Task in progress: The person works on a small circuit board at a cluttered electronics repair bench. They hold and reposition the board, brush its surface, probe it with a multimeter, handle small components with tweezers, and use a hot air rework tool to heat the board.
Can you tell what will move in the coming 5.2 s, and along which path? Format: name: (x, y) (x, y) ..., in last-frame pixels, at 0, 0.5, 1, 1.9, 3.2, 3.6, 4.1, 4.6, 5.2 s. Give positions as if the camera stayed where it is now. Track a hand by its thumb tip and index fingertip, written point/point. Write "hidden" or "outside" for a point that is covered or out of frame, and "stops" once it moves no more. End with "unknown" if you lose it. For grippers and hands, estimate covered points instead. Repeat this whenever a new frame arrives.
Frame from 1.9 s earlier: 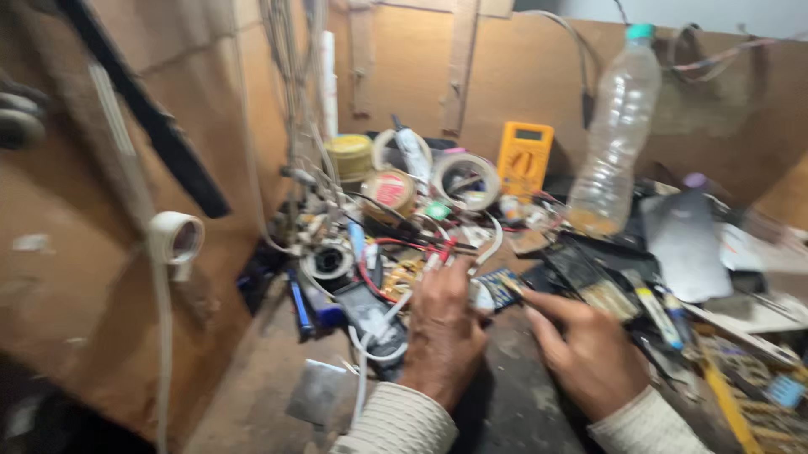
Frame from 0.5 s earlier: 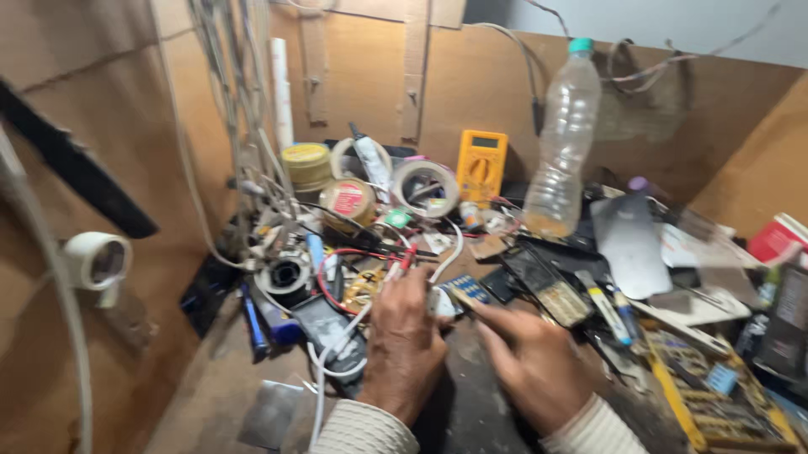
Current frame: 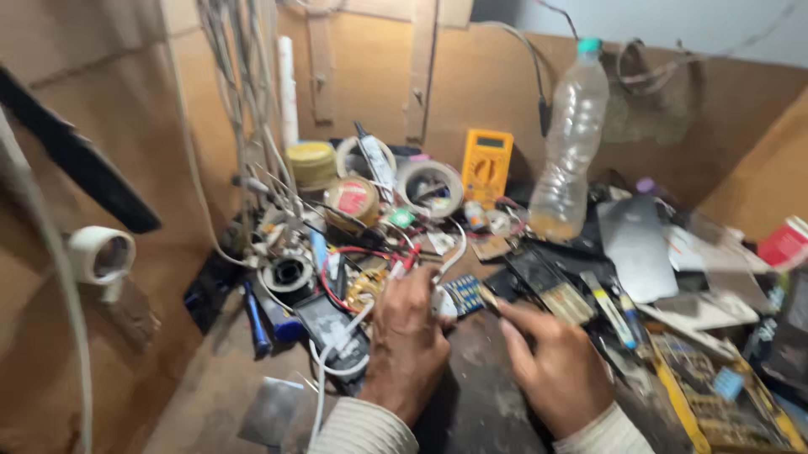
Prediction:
small cleaning brush: (492, 301) (478, 287) (490, 294) (474, 303) (470, 294) (473, 285) (467, 290) (466, 291) (513, 303)
right hand: (501, 323)/(496, 299) (489, 310)/(488, 290) (505, 314)/(505, 295) (490, 326)/(487, 304) (489, 316)/(485, 296) (488, 310)/(484, 287) (486, 314)/(484, 293) (483, 310)/(481, 291) (520, 324)/(518, 303)

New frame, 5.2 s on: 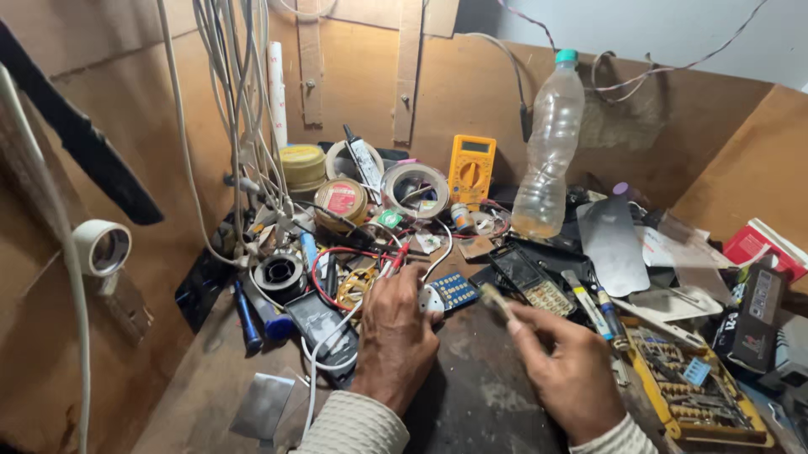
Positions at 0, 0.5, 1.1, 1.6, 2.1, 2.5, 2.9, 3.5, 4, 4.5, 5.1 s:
small cleaning brush: (499, 303) (503, 305) (503, 302) (480, 288) (466, 284) (471, 286) (466, 286) (475, 282) (476, 280) (480, 285) (477, 290)
left hand: (431, 313)/(422, 272) (436, 311)/(422, 274) (410, 274)/(401, 269) (445, 314)/(420, 292) stops
right hand: (505, 322)/(503, 303) (513, 323)/(514, 307) (509, 319)/(516, 304) (492, 310)/(490, 291) (489, 314)/(485, 294) (487, 311)/(483, 291) (480, 307)/(477, 288) (489, 303)/(488, 283) (489, 306)/(489, 289) stops

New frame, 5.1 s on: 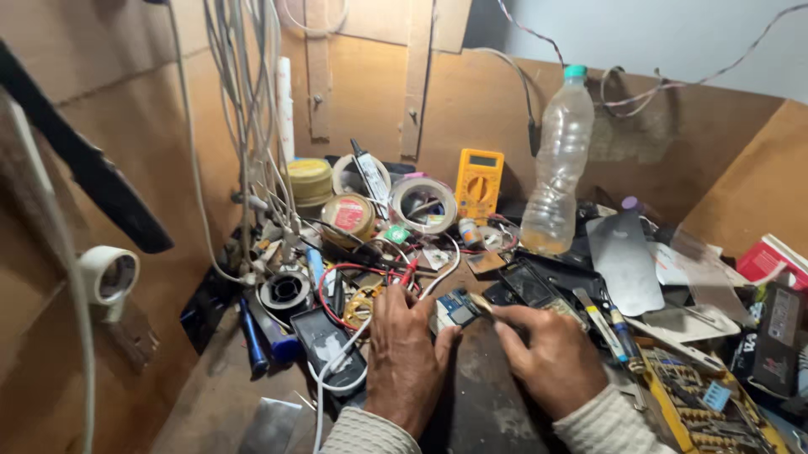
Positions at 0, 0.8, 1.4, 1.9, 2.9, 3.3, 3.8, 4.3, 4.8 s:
small cleaning brush: (485, 305) (492, 310) (473, 302) (459, 300) (456, 312) (472, 301) (484, 302) (498, 309) (495, 301)
right hand: (499, 325)/(499, 309) (506, 332)/(503, 311) (496, 330)/(489, 309) (476, 326)/(468, 299) (477, 336)/(472, 311) (486, 330)/(481, 306) (500, 324)/(499, 305) (505, 324)/(501, 306) (507, 320)/(507, 303)

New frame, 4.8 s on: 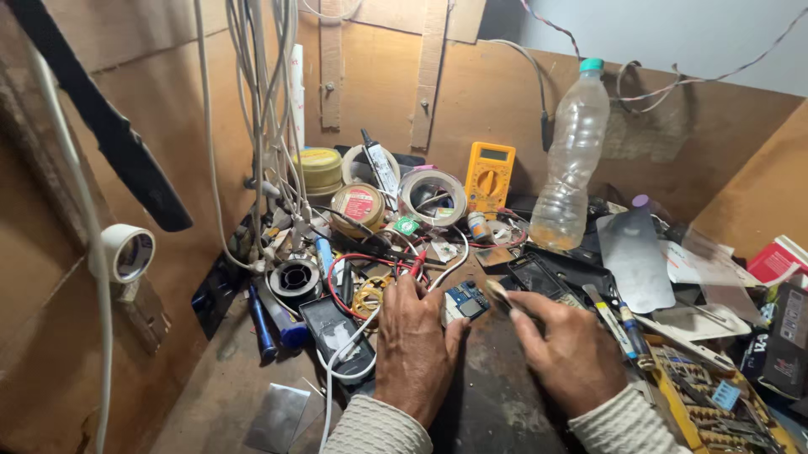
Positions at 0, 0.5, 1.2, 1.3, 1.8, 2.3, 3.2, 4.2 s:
small cleaning brush: (501, 295) (484, 294) (498, 297) (485, 294) (490, 298) (501, 305) (507, 304) (476, 285)
right hand: (513, 315)/(513, 298) (502, 322)/(496, 299) (511, 319)/(506, 296) (504, 321)/(498, 296) (506, 327)/(499, 298) (514, 328)/(512, 306) (517, 325)/(512, 301) (489, 313)/(482, 287)

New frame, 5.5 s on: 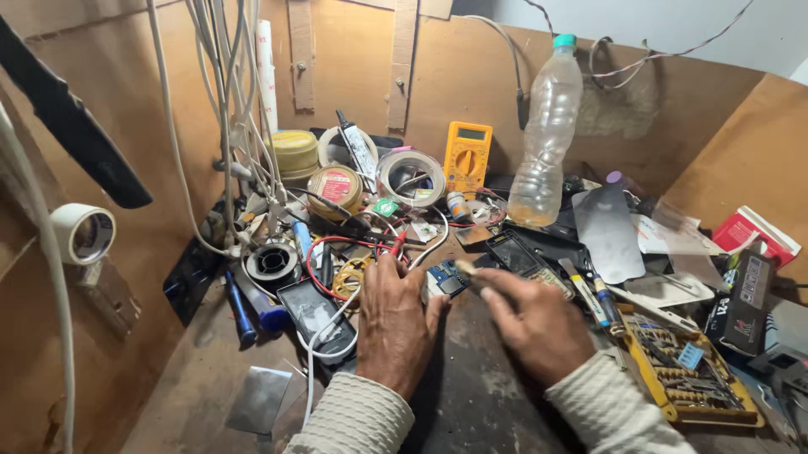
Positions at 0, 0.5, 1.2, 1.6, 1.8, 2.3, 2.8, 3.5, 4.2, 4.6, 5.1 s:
small cleaning brush: (470, 271) (465, 273) (465, 270) (464, 274) (487, 281) (471, 271) (464, 272) (457, 273) (471, 276) (447, 285) (443, 278)
right hand: (491, 297)/(485, 278) (484, 301)/(476, 277) (486, 292)/(478, 274) (482, 297)/(479, 277) (495, 296)/(491, 278) (490, 296)/(484, 281) (485, 300)/(480, 281) (481, 297)/(477, 276) (487, 301)/(478, 281) (468, 307)/(459, 280) (462, 302)/(457, 276)

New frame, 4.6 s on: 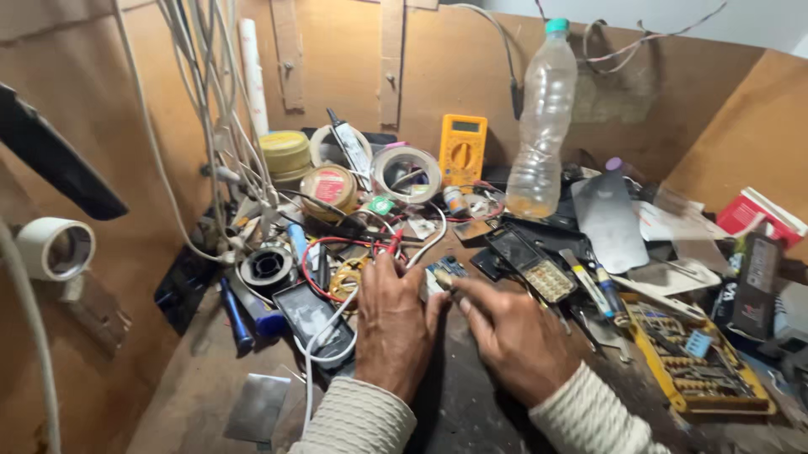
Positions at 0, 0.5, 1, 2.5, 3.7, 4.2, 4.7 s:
small cleaning brush: (447, 281) (443, 274) (439, 269) (462, 265) (467, 267) (484, 280) (464, 275)
right hand: (469, 303)/(460, 276) (464, 299)/(457, 272) (461, 290)/(454, 267) (471, 294)/(465, 272) (485, 290)/(483, 273) (494, 300)/(491, 281) (474, 300)/(473, 280)

